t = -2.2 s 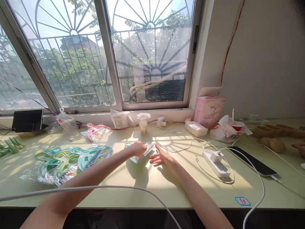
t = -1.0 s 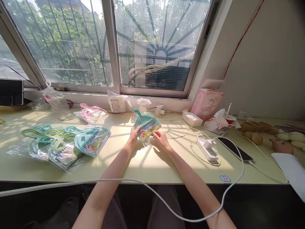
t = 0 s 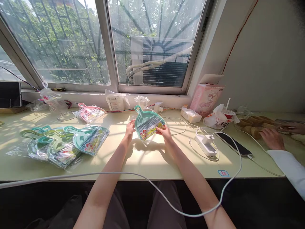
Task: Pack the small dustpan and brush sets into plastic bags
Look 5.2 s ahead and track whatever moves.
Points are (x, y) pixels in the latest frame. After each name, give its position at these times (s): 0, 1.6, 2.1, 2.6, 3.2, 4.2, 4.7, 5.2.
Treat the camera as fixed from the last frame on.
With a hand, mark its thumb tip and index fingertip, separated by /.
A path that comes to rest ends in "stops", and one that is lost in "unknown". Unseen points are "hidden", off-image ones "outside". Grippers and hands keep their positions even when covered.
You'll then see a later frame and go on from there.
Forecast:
teal dustpan: (149, 120) (152, 120) (156, 119) (141, 120) (151, 126) (140, 134) (135, 138) (135, 126)
teal hand brush: (150, 122) (153, 122) (157, 120) (142, 123) (151, 129) (159, 144) (159, 144) (153, 140)
colorful label card: (152, 130) (153, 129) (156, 128) (168, 131) (182, 135) stops
clear plastic bag: (149, 132) hidden (97, 118) stops

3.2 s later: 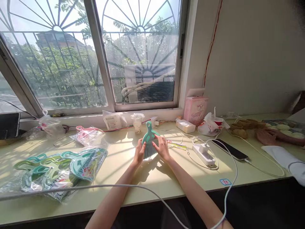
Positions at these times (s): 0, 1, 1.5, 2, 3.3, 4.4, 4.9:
teal dustpan: (149, 141) (139, 151) (135, 155) (134, 142) (153, 154) (141, 140) (143, 144)
teal hand brush: (150, 144) (159, 158) (160, 159) (152, 155) (152, 152) (142, 142) (143, 146)
colorful label card: (177, 146) (177, 146) (177, 146) (177, 146) (177, 146) (171, 143) (169, 138)
right hand: (153, 140)/(153, 137) (160, 143)/(158, 149) (162, 150)/(161, 149) (151, 141)/(154, 141) (154, 141)/(153, 140) (169, 145)/(169, 143) (168, 135)/(168, 135)

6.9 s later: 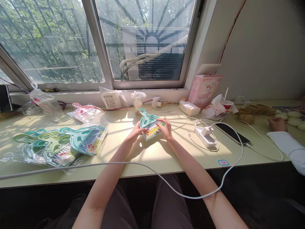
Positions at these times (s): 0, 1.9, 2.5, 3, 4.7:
teal dustpan: (151, 123) (153, 119) (148, 129) (147, 127) (146, 119)
colorful label card: (153, 132) (156, 124) (153, 131) (152, 129) (150, 127)
clear plastic bag: (94, 116) (125, 118) (124, 118) (127, 114) (145, 127)
left hand: (149, 130)/(146, 123) (123, 125)/(126, 122) (125, 123)/(127, 123) (130, 122)/(135, 118) (139, 114)/(149, 116)

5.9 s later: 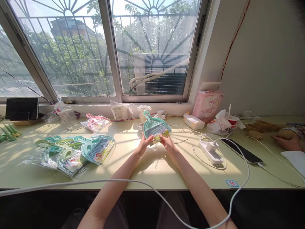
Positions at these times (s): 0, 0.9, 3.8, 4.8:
teal dustpan: (155, 127) (158, 129) (152, 135) (143, 137)
teal hand brush: (155, 128) (158, 130) (152, 135) (144, 138)
colorful label card: (158, 137) (159, 136) (153, 140) (145, 143)
clear plastic bag: (156, 134) (158, 137) (152, 139) (144, 141)
left hand: (155, 135)/(151, 130) (157, 138)/(153, 131) (150, 143)/(150, 140) (141, 143)/(140, 141)

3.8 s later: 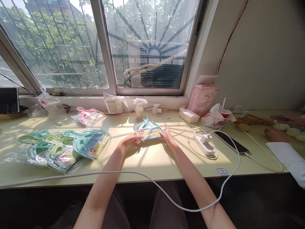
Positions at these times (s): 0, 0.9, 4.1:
teal dustpan: (148, 129) (139, 132) (102, 142)
teal hand brush: (148, 129) (140, 132) (102, 143)
colorful label card: (149, 134) (141, 137) (106, 147)
clear plastic bag: (148, 132) (140, 135) (104, 145)
pink dustpan and brush set: (89, 116) (89, 116) (145, 123)
left hand: (146, 137)/(146, 133) (137, 137)/(136, 135) (138, 123)/(137, 121)
right hand: (157, 130)/(157, 127) (157, 129)/(155, 129) (150, 128)/(155, 134)

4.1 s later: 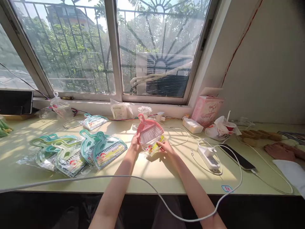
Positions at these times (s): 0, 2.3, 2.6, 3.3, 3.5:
pink dustpan and brush set: (149, 131) (155, 132) (158, 136) (159, 140) (160, 140)
colorful label card: (155, 146) (190, 146) stops
left hand: (142, 131)/(141, 129) (149, 127)/(151, 126) unknown
right hand: (154, 137)/(158, 144) (161, 137)/(162, 138) (163, 134)/(162, 133) (159, 133)/(163, 137) (160, 134)/(164, 137)

